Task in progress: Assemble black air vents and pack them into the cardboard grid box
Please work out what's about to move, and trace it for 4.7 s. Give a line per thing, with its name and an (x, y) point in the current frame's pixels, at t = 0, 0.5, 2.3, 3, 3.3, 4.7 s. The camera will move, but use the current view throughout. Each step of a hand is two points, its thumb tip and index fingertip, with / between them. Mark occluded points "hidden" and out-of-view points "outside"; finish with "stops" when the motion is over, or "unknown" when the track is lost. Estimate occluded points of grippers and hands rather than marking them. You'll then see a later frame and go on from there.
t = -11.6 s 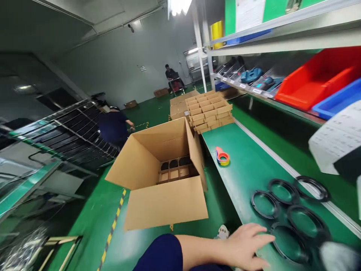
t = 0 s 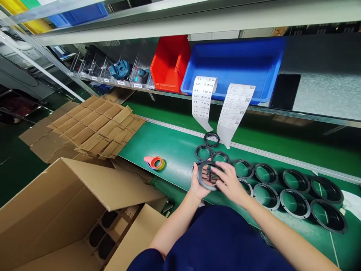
round black air vent: (209, 175) (201, 172) hidden hidden (187, 137) (187, 137)
round black air vent: outside outside outside (296, 155) (272, 152) (210, 177)
right hand: (218, 181)/(212, 170) (201, 184)/(199, 160) (260, 145)/(259, 146) (351, 151)/(350, 151) (308, 148)/(309, 150) (224, 171)/(213, 172)

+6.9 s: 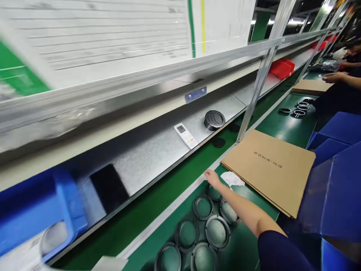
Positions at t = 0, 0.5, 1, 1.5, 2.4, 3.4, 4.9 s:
round black air vent: (218, 142) (207, 157) (190, 180) outside hidden hidden outside

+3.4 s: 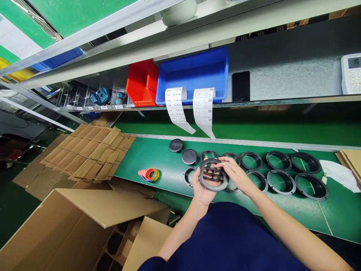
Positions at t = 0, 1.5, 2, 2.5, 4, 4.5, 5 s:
round black air vent: (176, 145) (176, 145) (176, 145) hidden hidden (175, 149) (179, 190)
round black air vent: (190, 157) (190, 157) (177, 188) (152, 248) (136, 232) stops
round black air vent: (214, 175) (176, 175) (179, 187) outside (115, 258) (118, 254) (118, 254)
left hand: (200, 167)/(207, 159) (174, 198)/(174, 195) (197, 190)/(186, 171) outside (132, 251)/(129, 245) unknown
right hand: (224, 166)/(215, 168) (178, 184)/(175, 174) unknown

